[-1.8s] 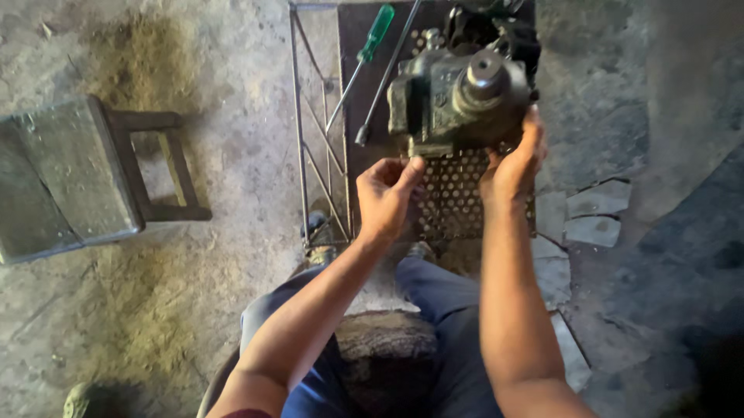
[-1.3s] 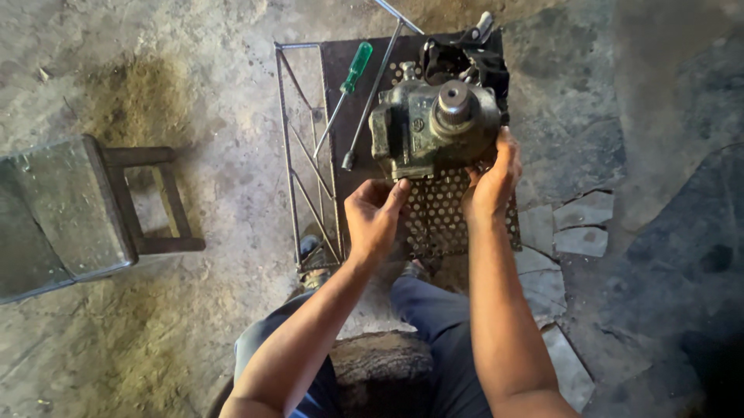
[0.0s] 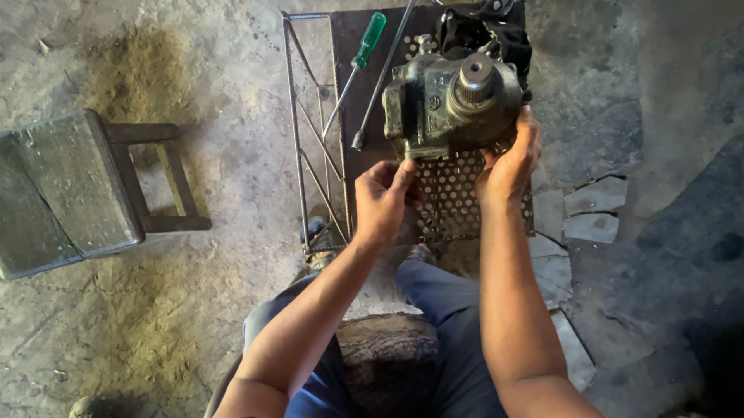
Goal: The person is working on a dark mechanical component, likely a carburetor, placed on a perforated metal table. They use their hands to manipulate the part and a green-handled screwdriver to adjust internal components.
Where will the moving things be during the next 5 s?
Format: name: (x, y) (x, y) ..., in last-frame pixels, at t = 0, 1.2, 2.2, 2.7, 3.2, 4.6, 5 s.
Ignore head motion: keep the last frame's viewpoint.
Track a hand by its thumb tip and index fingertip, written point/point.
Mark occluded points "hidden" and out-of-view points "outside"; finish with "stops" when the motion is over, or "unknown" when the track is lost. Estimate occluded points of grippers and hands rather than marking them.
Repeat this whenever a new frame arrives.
metal T-handle socket wrench: (385, 70) (385, 70) (385, 70) (385, 70) (385, 70) (385, 70) (388, 44)
left hand: (410, 161)/(414, 174) (409, 162)/(417, 174) (410, 160)/(426, 171) (400, 156)/(420, 170) (408, 161)/(426, 172) (368, 138)/(342, 96) (359, 110)/(335, 93)

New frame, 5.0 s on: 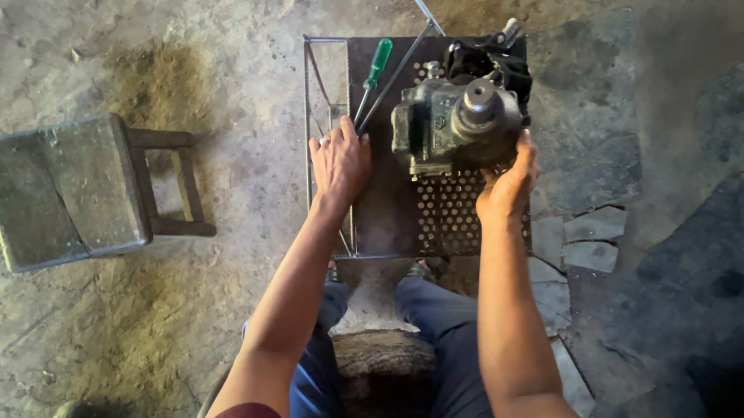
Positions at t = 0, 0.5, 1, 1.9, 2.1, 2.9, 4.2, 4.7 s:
dark metal steering gearbox: (457, 123) (454, 123) (461, 131) (461, 131) (461, 131) (458, 137) (396, 145) (361, 148)
green-handled screwdriver: (369, 87) (345, 46) (640, 234) (467, 224) (466, 219) stops
metal T-handle socket wrench: (394, 79) (355, 47) (710, 215) (479, 213) (455, 215) stops
left hand: (366, 137)/(344, 121) (340, 110)/(333, 130) (504, 244)/(497, 239) (422, 233)/(399, 224) (410, 194)/(390, 172) (386, 122)/(419, 120) (326, 155)/(334, 163) (372, 186)/(321, 176)
right hand: (530, 137)/(516, 128) (531, 133)/(519, 125) (717, 193)/(692, 151) (480, 183)/(494, 177) (521, 154)/(520, 156) (530, 112)/(502, 102) (406, 112)/(420, 96) (370, 118)/(395, 100)

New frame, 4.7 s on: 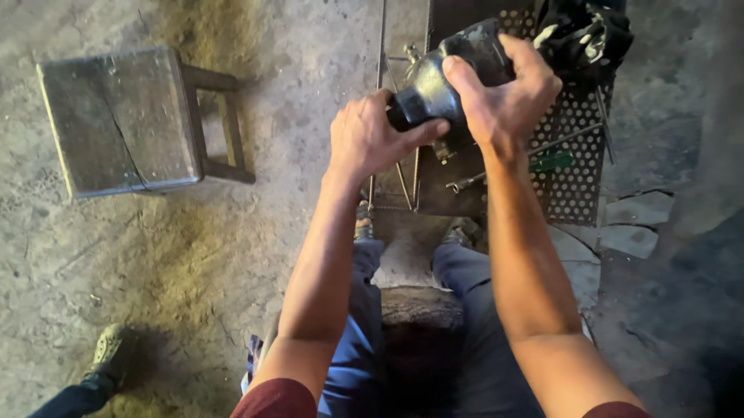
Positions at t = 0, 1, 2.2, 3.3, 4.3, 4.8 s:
dark metal steering gearbox: (451, 84) (459, 71) (445, 8) (446, 23) stops
left hand: (443, 135)/(388, 121) (466, 119)/(388, 98) (429, 83)/outside (421, 82)/outside (421, 67)/(411, 53) (418, 74)/(418, 47)
right hand: (456, 57)/(486, 40) (513, 40)/(468, 41) outside (507, 48)/(515, 29) (476, 45)/(479, 31) (470, 52)/(491, 38)

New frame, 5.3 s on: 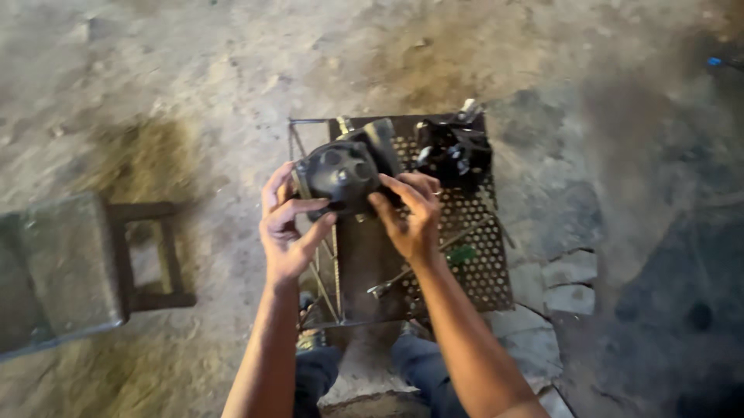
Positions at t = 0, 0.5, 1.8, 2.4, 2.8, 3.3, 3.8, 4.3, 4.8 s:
dark metal steering gearbox: (346, 172) (346, 174) (357, 185) (357, 185) (357, 185) (357, 185) (357, 185) (346, 219) (344, 223)
perforated metal table: (398, 218) (398, 218) (398, 218) (407, 203) (415, 214) (414, 231) (419, 224) (412, 251) (412, 251)
left hand: (332, 219)/(323, 204) (334, 218)/(323, 206) (283, 198)/(269, 182) (299, 216)/(313, 236) (312, 240)/(326, 254) (331, 289)/(348, 296) (291, 244)/(282, 217) (294, 252)/(306, 231) (303, 246)/(302, 239)
right hand: (375, 196)/(385, 179) (376, 193)/(381, 182) (402, 182)/(412, 161) (496, 213)/(523, 221) (511, 217)/(518, 226) (521, 205)/(529, 210) (521, 204)/(535, 210) (383, 234)/(383, 219) (368, 245)/(381, 237)

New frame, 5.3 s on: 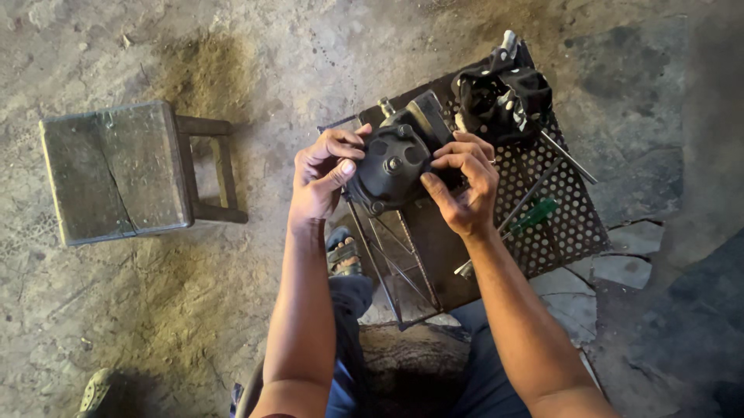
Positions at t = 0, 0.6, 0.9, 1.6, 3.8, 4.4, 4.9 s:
dark metal steering gearbox: (398, 158) (397, 157) (396, 158) (393, 166) (396, 176) (411, 172) (417, 148)
right hand: (424, 174)/(437, 166) (427, 174)/(438, 163) (426, 171)/(441, 163) (425, 172)/(442, 165) (430, 195)/(441, 181) (437, 188)/(449, 176) (435, 183)/(452, 173)

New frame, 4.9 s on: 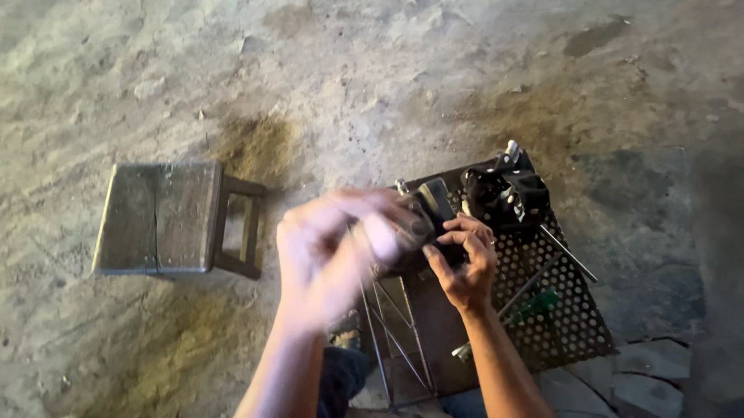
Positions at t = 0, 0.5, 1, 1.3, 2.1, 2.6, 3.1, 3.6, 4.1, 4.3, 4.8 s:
dark metal steering gearbox: (421, 221) (399, 228) (399, 225) (406, 226) (404, 224) stops
left hand: (380, 232)/(391, 212) (355, 234)/(366, 222) (359, 228)/(369, 217) (368, 227)/(371, 217) (366, 229)/(365, 212) stops

